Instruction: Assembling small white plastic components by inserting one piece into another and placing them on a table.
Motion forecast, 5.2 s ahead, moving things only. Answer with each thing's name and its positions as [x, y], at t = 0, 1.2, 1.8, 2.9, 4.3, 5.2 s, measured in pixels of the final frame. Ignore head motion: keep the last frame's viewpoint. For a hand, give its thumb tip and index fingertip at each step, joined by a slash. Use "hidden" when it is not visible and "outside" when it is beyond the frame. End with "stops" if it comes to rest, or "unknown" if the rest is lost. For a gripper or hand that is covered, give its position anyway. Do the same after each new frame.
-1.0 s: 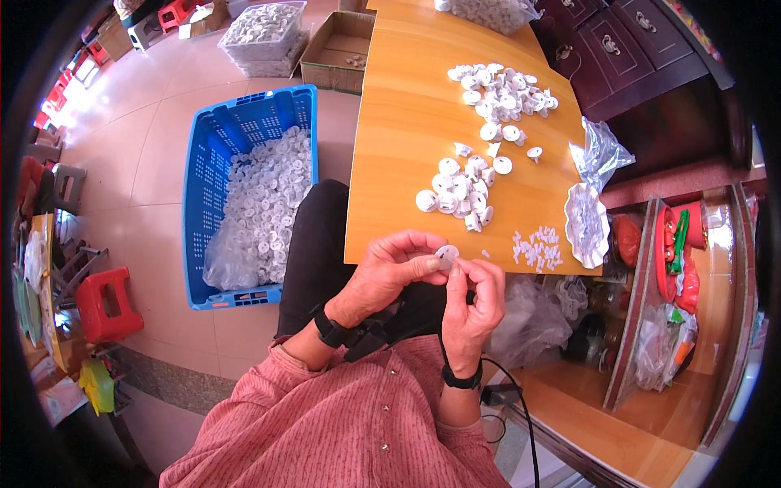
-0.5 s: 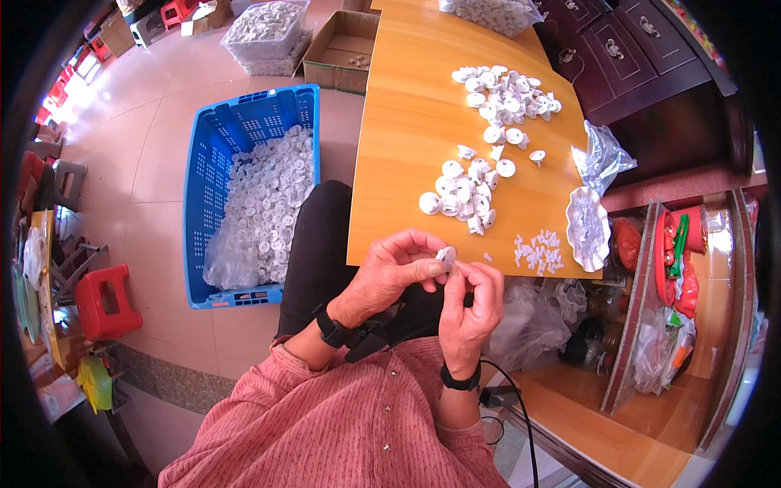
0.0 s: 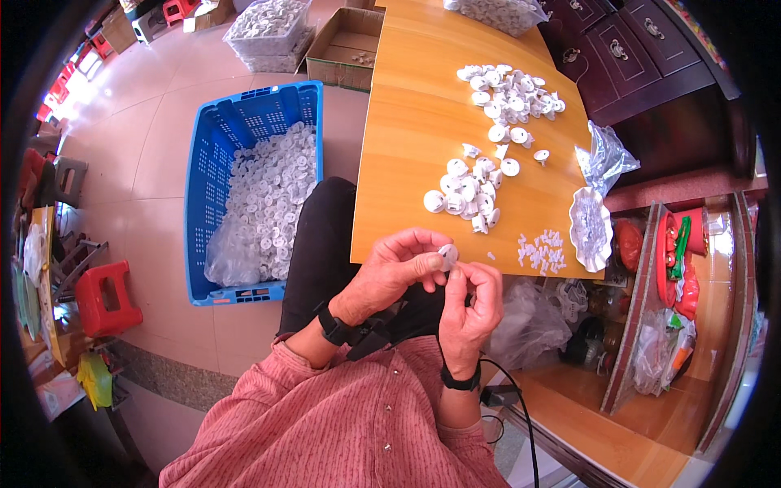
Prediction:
left hand: [436, 255]/[447, 244] [431, 255]/[445, 242] [427, 252]/[443, 241] [422, 251]/[441, 244] [433, 266]/[443, 255] [431, 277]/[443, 255]

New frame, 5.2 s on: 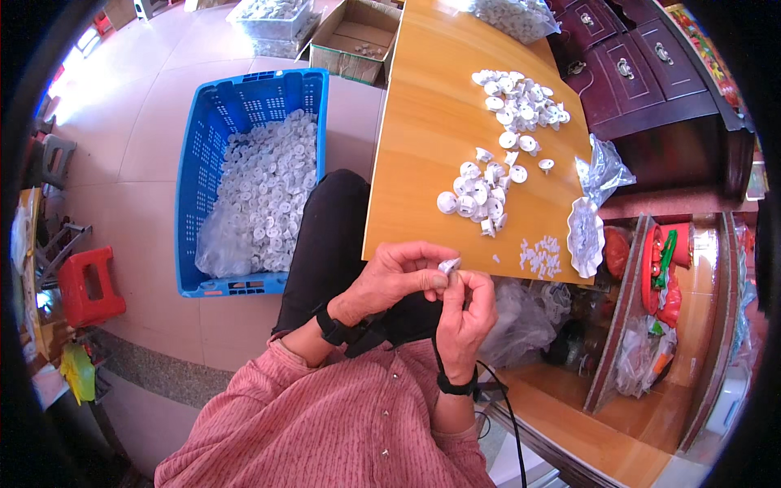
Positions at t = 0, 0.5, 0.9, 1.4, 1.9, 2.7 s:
white round plastic cap: [449, 266] [448, 263] [437, 254] hidden hidden hidden
left hand: [441, 277]/[453, 256] [438, 270]/[451, 252] [430, 264]/[441, 242] [267, 182]/[262, 172] [405, 210]/[405, 193] [448, 226]/[446, 211]
right hand: [452, 278]/[457, 279] [456, 277]/[453, 278] [456, 271]/[453, 274] [483, 277]/[485, 278] [475, 274]/[494, 258] [476, 276]/[480, 273]

